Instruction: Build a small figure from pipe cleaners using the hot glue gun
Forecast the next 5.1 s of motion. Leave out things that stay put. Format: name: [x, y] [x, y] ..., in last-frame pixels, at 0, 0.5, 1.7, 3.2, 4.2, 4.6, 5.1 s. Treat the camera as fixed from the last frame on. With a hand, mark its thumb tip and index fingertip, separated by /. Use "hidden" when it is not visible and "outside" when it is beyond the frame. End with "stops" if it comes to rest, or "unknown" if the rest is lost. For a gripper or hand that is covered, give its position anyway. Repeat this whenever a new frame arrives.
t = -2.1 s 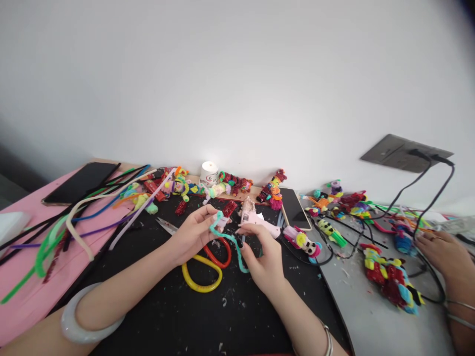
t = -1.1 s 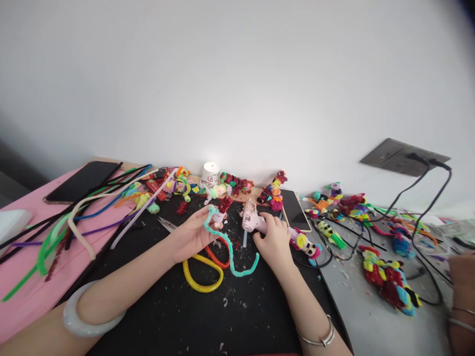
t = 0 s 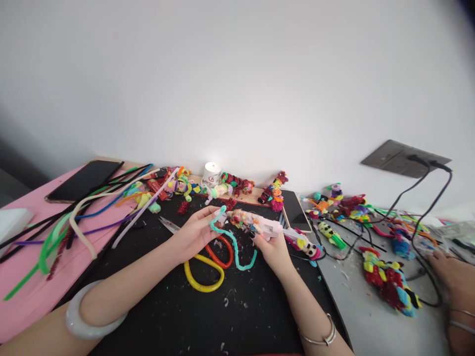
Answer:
small figure with teal pipe cleaner: [222, 216] [223, 215] [220, 215] [222, 214] [235, 231] stops
left hand: [221, 212]/[220, 212] [221, 213]/[219, 213] [220, 212]/[217, 213] [220, 211]/[220, 208] [232, 231]/[232, 225] stops
right hand: [251, 233]/[248, 221] [251, 233]/[248, 220] [252, 231]/[249, 220] [259, 235]/[254, 212] [243, 241]/[241, 242] [244, 242]/[238, 243] [242, 244]/[236, 243]

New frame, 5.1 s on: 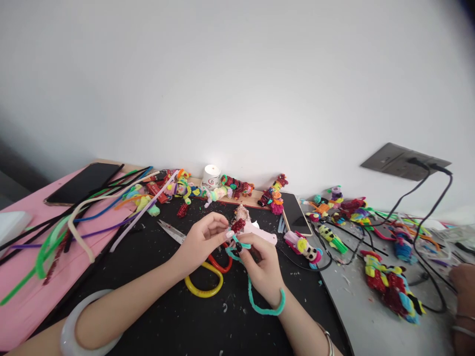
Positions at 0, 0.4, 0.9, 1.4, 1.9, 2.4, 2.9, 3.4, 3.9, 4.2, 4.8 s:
small figure with teal pipe cleaner: [234, 234] [234, 236] [234, 237] [234, 241] [232, 248] [231, 253] [230, 255] [229, 250] [231, 251] [230, 250] [230, 245]
left hand: [233, 233]/[229, 228] [236, 234]/[224, 232] [232, 234]/[223, 232] [232, 235]/[222, 236] [231, 242]/[225, 245] [228, 249]/[220, 248] [228, 250]/[221, 250] [226, 245]/[226, 247] [228, 246]/[227, 249] [227, 245]/[226, 248] [227, 241]/[229, 243]
right hand: [241, 248]/[234, 247] [243, 244]/[239, 254] [248, 239]/[242, 245] [246, 239]/[245, 242] [241, 245]/[241, 249] [238, 249]/[237, 254] [237, 251]/[237, 251] [246, 252]/[244, 251] [248, 254]/[247, 252] [248, 253]/[247, 255] [244, 246]/[239, 255]

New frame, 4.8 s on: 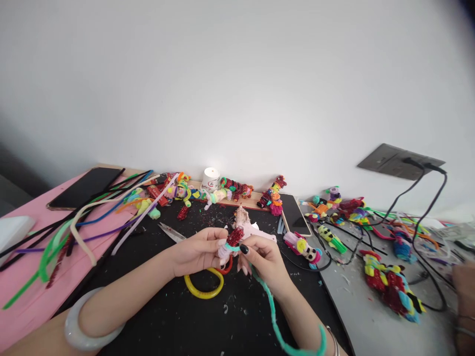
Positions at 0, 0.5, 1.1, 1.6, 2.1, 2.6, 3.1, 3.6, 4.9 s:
pink hot glue gun: [249, 226] [249, 226] [249, 226] [249, 226] [249, 226] [249, 226] [249, 226] [249, 226] [263, 226]
small figure with teal pipe cleaner: [230, 246] [230, 248] [231, 249] [234, 238] [234, 236] [236, 236] [235, 236] [233, 234] [220, 219]
left hand: [227, 242]/[228, 244] [227, 245]/[232, 246] [228, 246]/[230, 247] [233, 235]/[228, 240] [233, 232]/[231, 235] [235, 238]/[231, 235] [235, 239]/[230, 237] [232, 239]/[228, 234] [220, 219]/[216, 215]
right hand: [243, 247]/[238, 256] [240, 248]/[236, 257] [239, 248]/[238, 261] [246, 241]/[240, 241] [244, 241]/[241, 240] [244, 241]/[242, 242] [244, 241]/[239, 239] [243, 245]/[241, 247] [253, 233]/[251, 220]

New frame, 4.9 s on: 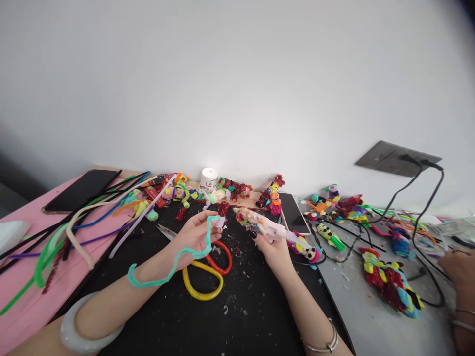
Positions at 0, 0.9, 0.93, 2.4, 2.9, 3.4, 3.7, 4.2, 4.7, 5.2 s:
pink hot glue gun: [261, 225] [255, 228] [255, 228] [256, 227] [255, 221] [251, 224] stops
small figure with teal pipe cleaner: [218, 220] [219, 221] [219, 221] [219, 221] [219, 219] [228, 230] [229, 230] [230, 233] [232, 238] [234, 237]
left hand: [219, 219]/[214, 215] [220, 221]/[215, 216] [220, 221]/[215, 216] [219, 219]/[215, 216] [218, 217]/[217, 214] [226, 232]/[225, 227] [228, 231]/[225, 227] [228, 231]/[226, 229] [230, 237]/[227, 236] [229, 236]/[233, 233]
right hand: [252, 233]/[249, 220] [247, 237]/[244, 224] [247, 237]/[244, 225] [248, 235]/[245, 224] [258, 231]/[257, 219] [239, 251]/[237, 247] [240, 247]/[237, 255] [243, 238]/[243, 245] [243, 237]/[246, 246] [243, 237]/[246, 248]

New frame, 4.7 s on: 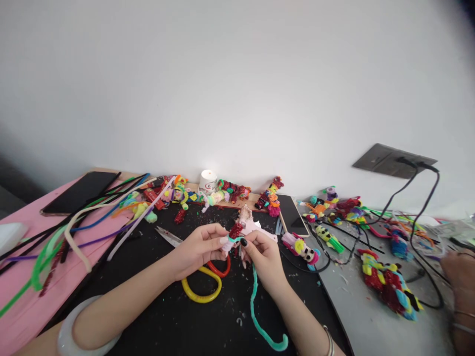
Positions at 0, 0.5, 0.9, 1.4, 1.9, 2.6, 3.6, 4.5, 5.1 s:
right hand: [242, 238]/[244, 248] [241, 239]/[245, 250] [240, 239]/[244, 250] [240, 240]/[244, 251] [239, 241]/[242, 251] [239, 242]/[239, 247] [239, 240]/[239, 236] [238, 240]/[243, 241] [236, 251]/[229, 255]

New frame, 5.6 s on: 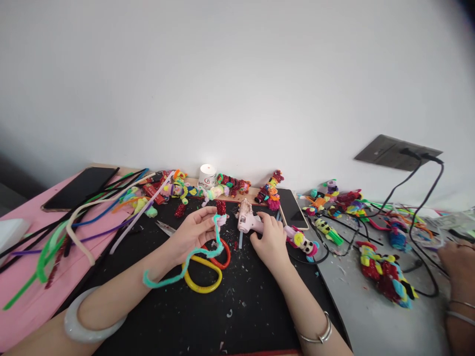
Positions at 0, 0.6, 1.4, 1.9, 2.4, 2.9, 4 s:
small figure with teal pipe cleaner: [220, 218] [218, 215] [219, 216] [219, 216] [219, 215] [219, 215] [226, 227]
left hand: [219, 218]/[216, 212] [216, 216]/[215, 209] [217, 217]/[215, 210] [217, 217]/[214, 210] [216, 216]/[214, 209] [215, 217]/[213, 209] [227, 227]/[224, 219]
right hand: [257, 233]/[257, 216] [247, 233]/[245, 220] [244, 235]/[241, 221] [244, 235]/[243, 222] [246, 233]/[243, 220] [245, 232]/[244, 218] [237, 243]/[235, 248]

